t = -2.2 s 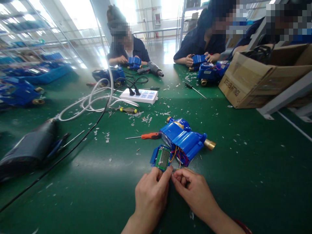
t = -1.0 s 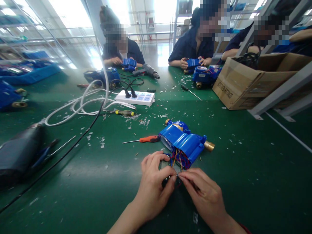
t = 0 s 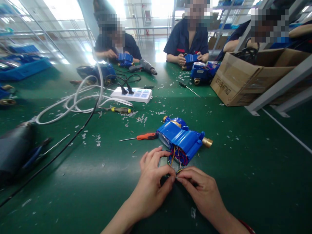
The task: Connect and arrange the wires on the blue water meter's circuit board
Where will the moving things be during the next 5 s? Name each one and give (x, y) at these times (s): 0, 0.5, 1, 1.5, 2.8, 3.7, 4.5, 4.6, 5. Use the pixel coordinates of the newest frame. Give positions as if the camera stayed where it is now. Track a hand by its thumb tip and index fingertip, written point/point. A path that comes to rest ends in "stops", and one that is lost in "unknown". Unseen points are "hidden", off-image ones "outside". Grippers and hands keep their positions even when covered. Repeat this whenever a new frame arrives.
left hand: (170, 175)/(176, 179) (169, 177)/(175, 178) (168, 175)/(174, 177) (164, 174)/(171, 176) (160, 172)/(169, 165) (164, 171)/(169, 171) (168, 169)/(171, 171) stops
right hand: (180, 178)/(177, 180) (181, 182)/(178, 184) (177, 182)/(176, 184) (180, 176)/(175, 173) (173, 170)/(173, 174) (173, 170)/(173, 175) (174, 169)/(173, 176) (175, 169)/(174, 176) (177, 170)/(174, 175)

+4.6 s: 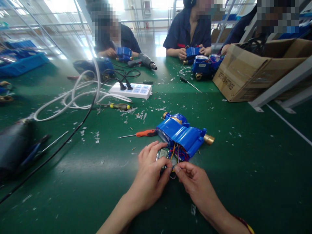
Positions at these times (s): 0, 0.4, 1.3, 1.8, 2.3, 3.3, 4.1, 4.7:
left hand: (168, 167)/(171, 168) (170, 166)/(172, 169) (170, 167)/(172, 169) (171, 167)/(174, 169) (167, 165)/(170, 166) (161, 163)/(171, 156) (162, 171)/(170, 166) (168, 173)/(173, 174)
right hand: (175, 167)/(173, 173) (177, 168)/(174, 173) (180, 171)/(175, 171) (181, 172)/(177, 174) (184, 169)/(185, 174) (178, 173)/(178, 177) (176, 177)/(171, 177) (179, 176)/(178, 178)

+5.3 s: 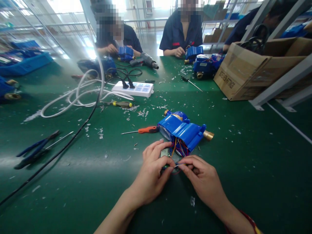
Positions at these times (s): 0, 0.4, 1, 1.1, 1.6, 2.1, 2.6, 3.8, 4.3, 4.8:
left hand: (169, 166)/(174, 168) (170, 166)/(174, 168) (170, 166)/(174, 167) (171, 166)/(174, 167) (169, 166)/(174, 167) (170, 165)/(174, 165) (171, 165)/(174, 166) (170, 165)/(174, 165) (170, 165)/(174, 165) (165, 167)/(164, 144)

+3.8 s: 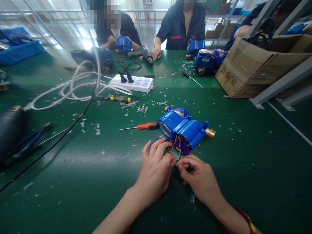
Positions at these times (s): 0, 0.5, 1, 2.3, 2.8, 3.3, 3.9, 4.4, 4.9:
LCD circuit board in blue tray: (160, 150) (160, 149) (160, 152) (154, 149) (161, 160) (173, 179) (188, 184) (183, 181) (182, 180)
left hand: (170, 162)/(174, 163) (170, 162)/(174, 163) (165, 165)/(165, 141) (141, 139)/(135, 125) (162, 155)/(163, 142) (176, 177)/(170, 159) (175, 157)/(177, 162) (169, 156)/(166, 147) (166, 154)/(166, 146)
right hand: (179, 166)/(177, 168) (178, 164)/(177, 164) (183, 161)/(183, 168) (189, 159)/(189, 158) (184, 173)/(183, 163) (183, 165)/(177, 159) (187, 171)/(186, 166) (182, 169)/(182, 165) (180, 169)/(181, 166)

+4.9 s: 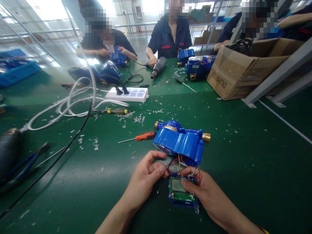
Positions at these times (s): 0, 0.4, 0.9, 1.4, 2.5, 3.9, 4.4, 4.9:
blue water meter body: (179, 143) (179, 143) (179, 143) (180, 142) (199, 132) (195, 128) (205, 128) (198, 129)
LCD circuit board in blue tray: (183, 190) (184, 190) (183, 190) (199, 193) (238, 119) (211, 105) (205, 96) (209, 121)
left hand: (165, 165)/(165, 156) (164, 178)/(173, 175) (167, 176)/(169, 177) (166, 156)/(167, 150) (189, 144)/(191, 113) (205, 139)/(206, 133) (202, 125)/(198, 124) (187, 126)/(186, 128)
right hand: (180, 179)/(181, 175) (183, 179)/(182, 175) (183, 179)/(182, 175) (195, 175)/(192, 173) (249, 118)/(243, 112) (216, 102)/(220, 103) (216, 90)/(214, 93) (198, 124)/(195, 107)

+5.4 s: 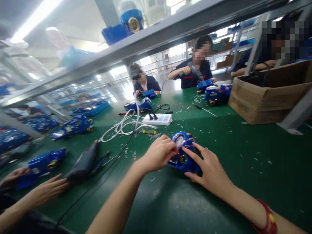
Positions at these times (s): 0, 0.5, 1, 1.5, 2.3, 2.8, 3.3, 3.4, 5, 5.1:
blue water meter body: (184, 155) (176, 155) (177, 153) (176, 153) (174, 153) (176, 154) (179, 154) (183, 155) (199, 160) (199, 160)
LCD circuit board in blue tray: (197, 158) (191, 159) (190, 157) (191, 156) (190, 156) (197, 154) (197, 146) (203, 145) (198, 197) (204, 199)
left hand: (176, 153)/(178, 155) (168, 153)/(168, 154) (164, 155)/(166, 155) (168, 155)/(169, 157) (163, 148)/(164, 149) (162, 147)/(162, 146) (170, 158)/(172, 153) (176, 165)/(177, 158) (191, 208)/(189, 198) (194, 207)/(196, 204)
right hand: (189, 170)/(185, 149) (181, 168)/(179, 152) (181, 167)/(177, 152) (181, 167)/(178, 153) (185, 167)/(184, 151) (191, 160)/(198, 143) (193, 156)/(201, 133) (198, 156)/(205, 131) (213, 171)/(209, 168) (216, 190)/(231, 206)

